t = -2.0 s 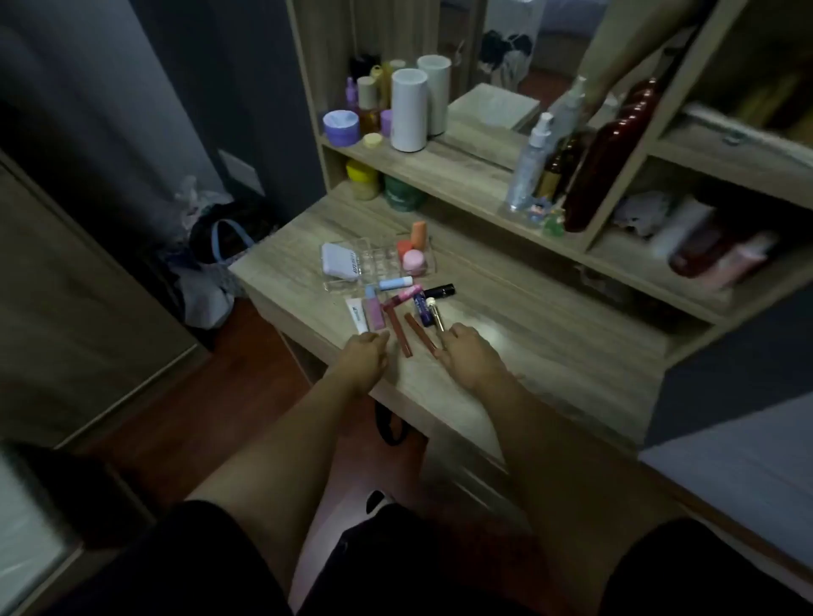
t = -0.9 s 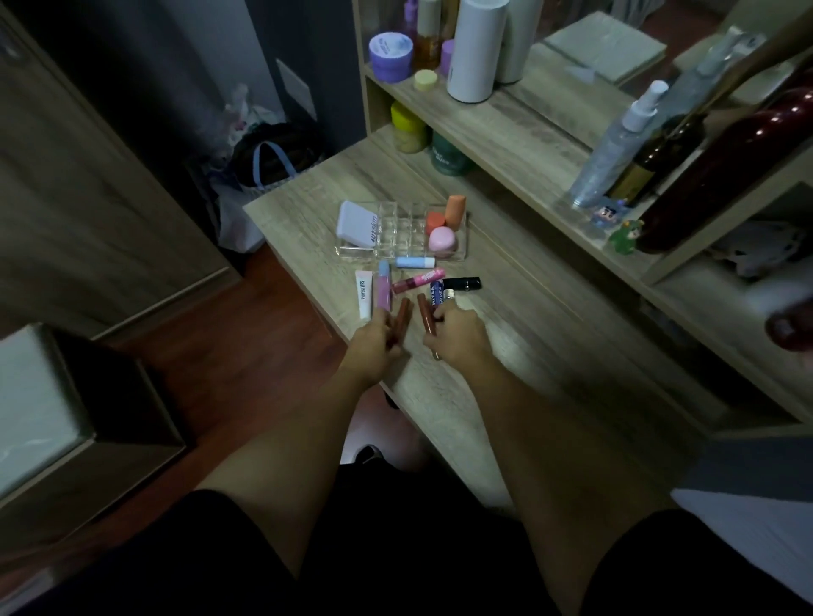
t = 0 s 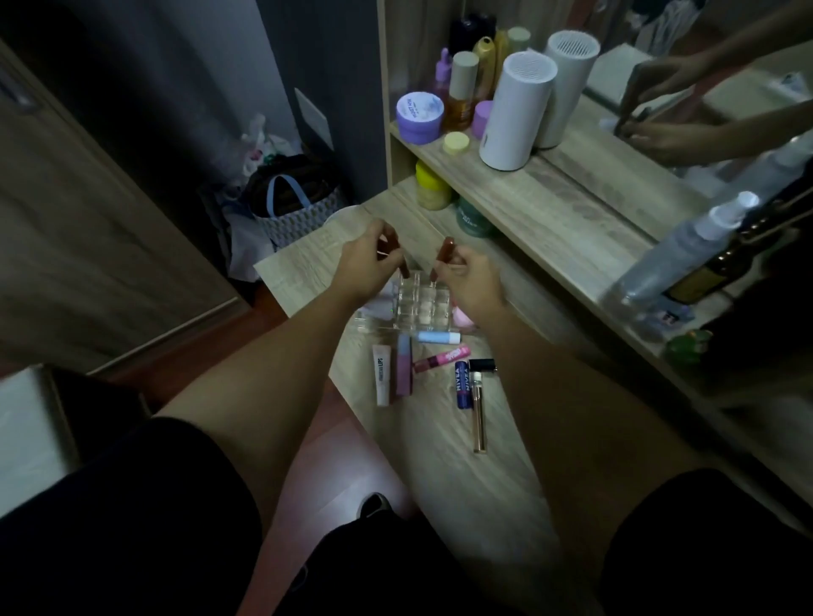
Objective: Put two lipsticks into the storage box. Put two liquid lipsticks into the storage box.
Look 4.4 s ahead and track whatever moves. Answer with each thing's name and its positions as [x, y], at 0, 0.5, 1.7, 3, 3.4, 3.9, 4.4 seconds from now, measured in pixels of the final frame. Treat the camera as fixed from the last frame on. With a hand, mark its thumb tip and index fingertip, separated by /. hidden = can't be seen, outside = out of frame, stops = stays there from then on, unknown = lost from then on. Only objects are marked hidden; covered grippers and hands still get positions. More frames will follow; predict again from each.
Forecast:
brown slim lipstick: [396, 251] [406, 270] stops
brown slim lipstick: [442, 258] [429, 273] stops
pink liquid lipstick with blue cap: [404, 363] [404, 363] [404, 363] [405, 351] [386, 275] [393, 276] [407, 289]
gold liquid lipstick with silver top: [478, 413] [478, 413] [478, 413] [496, 412] [472, 288] [453, 262] [443, 271]
left hand: [401, 254]/[393, 244] [407, 278]/[406, 268] [406, 279]/[404, 264] [416, 355]/[390, 339] [385, 265]/[382, 266] [395, 276]/[391, 271] [406, 298]/[407, 287]
right hand: [436, 266]/[438, 258] [426, 284]/[429, 271] [431, 282]/[431, 264] [480, 405]/[487, 394] [475, 275]/[473, 273] [456, 266]/[461, 249] [442, 280]/[449, 263]

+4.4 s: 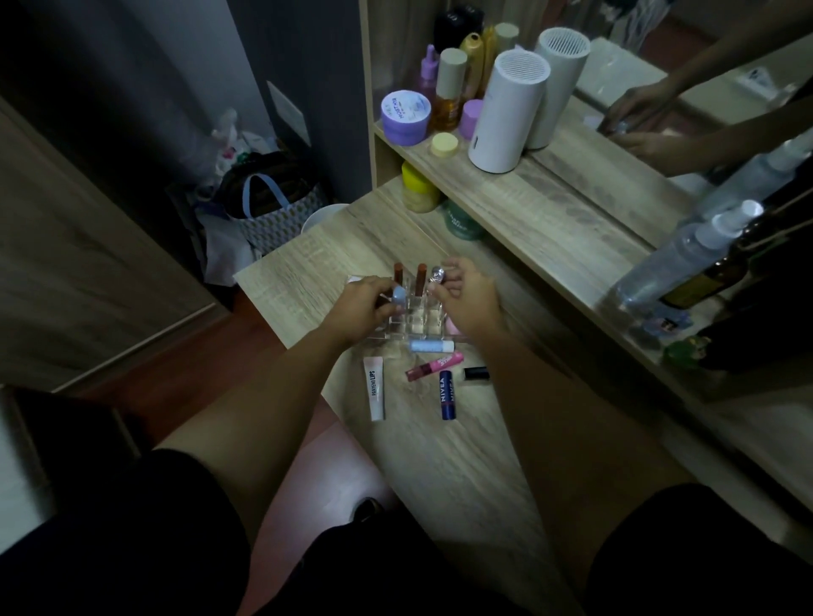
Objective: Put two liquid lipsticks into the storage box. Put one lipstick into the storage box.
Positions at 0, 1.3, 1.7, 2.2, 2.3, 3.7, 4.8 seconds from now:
white squeeze tube: [375, 387] [375, 387] [374, 386] [367, 347] [375, 329] hidden [417, 297]
bright pink lip gloss: [434, 367] [434, 367] [415, 372] [427, 321] [443, 318] [440, 296] [437, 298]
left hand: [398, 308]/[398, 296] [368, 311]/[363, 304] [389, 382]/[360, 370] [372, 341]/[366, 317] [377, 313]/[373, 301] [421, 286]/[414, 275] [419, 361]/[410, 348]
right hand: [434, 288]/[441, 270] [454, 314]/[456, 307] [418, 369]/[414, 362] [421, 330]/[414, 318] [444, 305]/[441, 287] [441, 305]/[445, 284] [442, 400]/[455, 386]

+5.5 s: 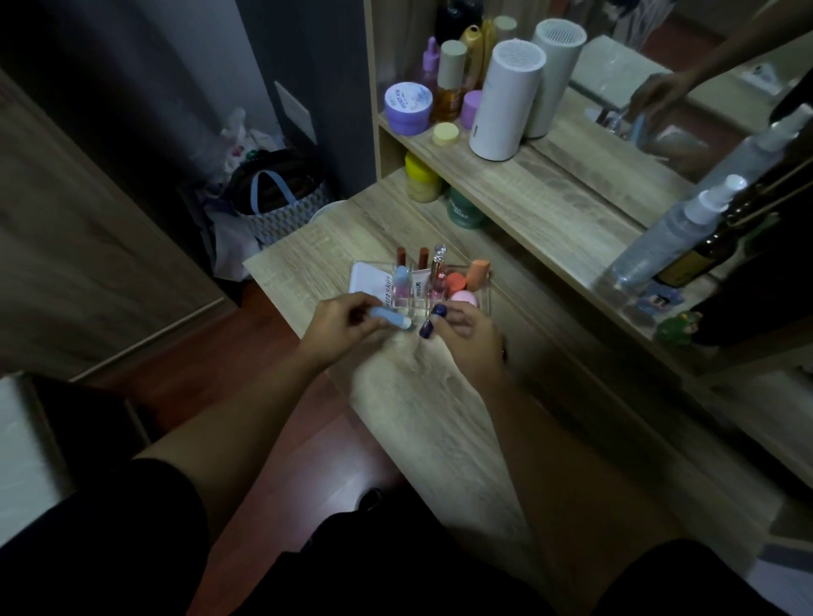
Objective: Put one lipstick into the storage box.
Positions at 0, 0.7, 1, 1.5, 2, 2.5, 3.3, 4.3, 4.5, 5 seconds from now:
light blue lip balm: [390, 316] [395, 297] [398, 299] stops
dark blue lip balm: [432, 321] [418, 298] stops
black lipstick: [486, 353] [486, 353] [486, 353] [480, 353] [475, 353] [441, 301] [434, 304] stops
left hand: [383, 320]/[377, 302] [395, 302]/[392, 294] [399, 303]/[395, 296] [397, 320]/[385, 322] [420, 387]/[421, 350] [418, 388]/[421, 348] [415, 389]/[419, 350] [416, 390]/[421, 351] [415, 390]/[420, 351] [377, 353]/[369, 345]
right hand: [435, 321]/[442, 304] [426, 302]/[430, 285] [423, 308]/[427, 290] [458, 340]/[451, 314] [474, 354]/[470, 336] [447, 308]/[447, 291] [443, 311]/[441, 292] [442, 312]/[444, 295] [443, 313]/[444, 297] [452, 317]/[462, 296]

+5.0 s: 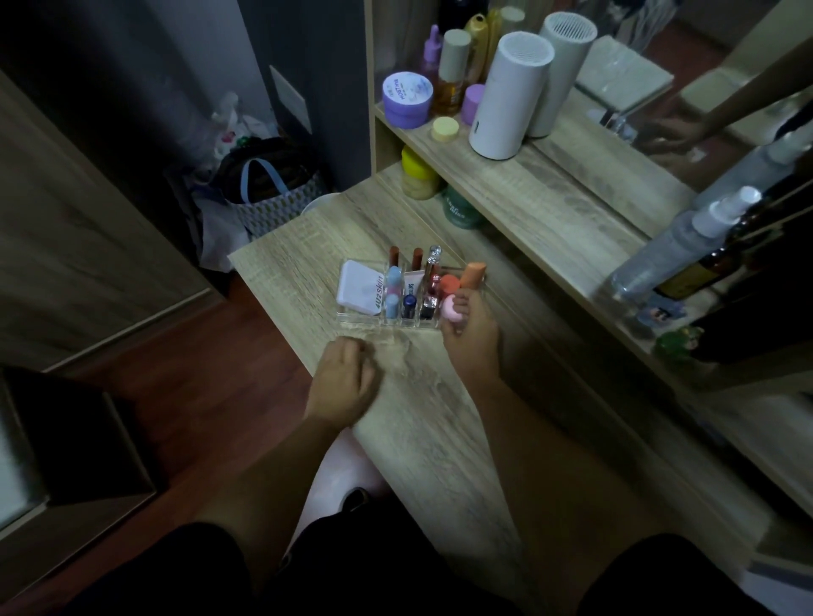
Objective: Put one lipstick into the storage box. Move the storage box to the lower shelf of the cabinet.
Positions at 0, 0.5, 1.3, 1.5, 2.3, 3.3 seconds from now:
brown slim lipstick: [394, 257] [393, 257] [401, 264] [426, 276] [584, 403] [638, 418]
brown slim lipstick: [417, 259] [416, 259] [425, 268] [451, 282] [607, 418] [655, 437]
pink liquid lipstick with blue cap: [394, 279] [393, 280] [399, 287] [421, 299] [560, 417] [611, 428]
gold liquid lipstick with silver top: [432, 262] [431, 262] [442, 270] [468, 287] [622, 428] [668, 447]
white squeeze tube: [412, 282] [411, 282] [419, 290] [442, 306] [585, 435] [628, 449]
bright pink lip gloss: [433, 283] [433, 286] [440, 293] [463, 308] [596, 437] [635, 456]
light blue lip balm: [391, 306] [391, 305] [396, 313] [415, 326] [538, 440] [587, 446]
dark blue lip balm: [409, 305] [408, 305] [414, 314] [433, 329] [555, 450] [600, 458]
black lipstick: [428, 307] [428, 308] [434, 318] [452, 333] [565, 455] [605, 466]
clear acrylic storage box: [409, 296] [409, 297] [416, 304] [436, 320] [568, 444] [614, 456]
left hand: [365, 356]/[358, 347] [350, 312]/[328, 284] [357, 320]/[359, 283] [368, 330]/[377, 290] [490, 420]/[500, 373] [553, 423]/[564, 386]
right hand: [445, 321]/[456, 300] [433, 341]/[479, 291] [446, 342]/[487, 296] [466, 362]/[520, 313] [573, 498]/[650, 475] [613, 509]/[685, 505]

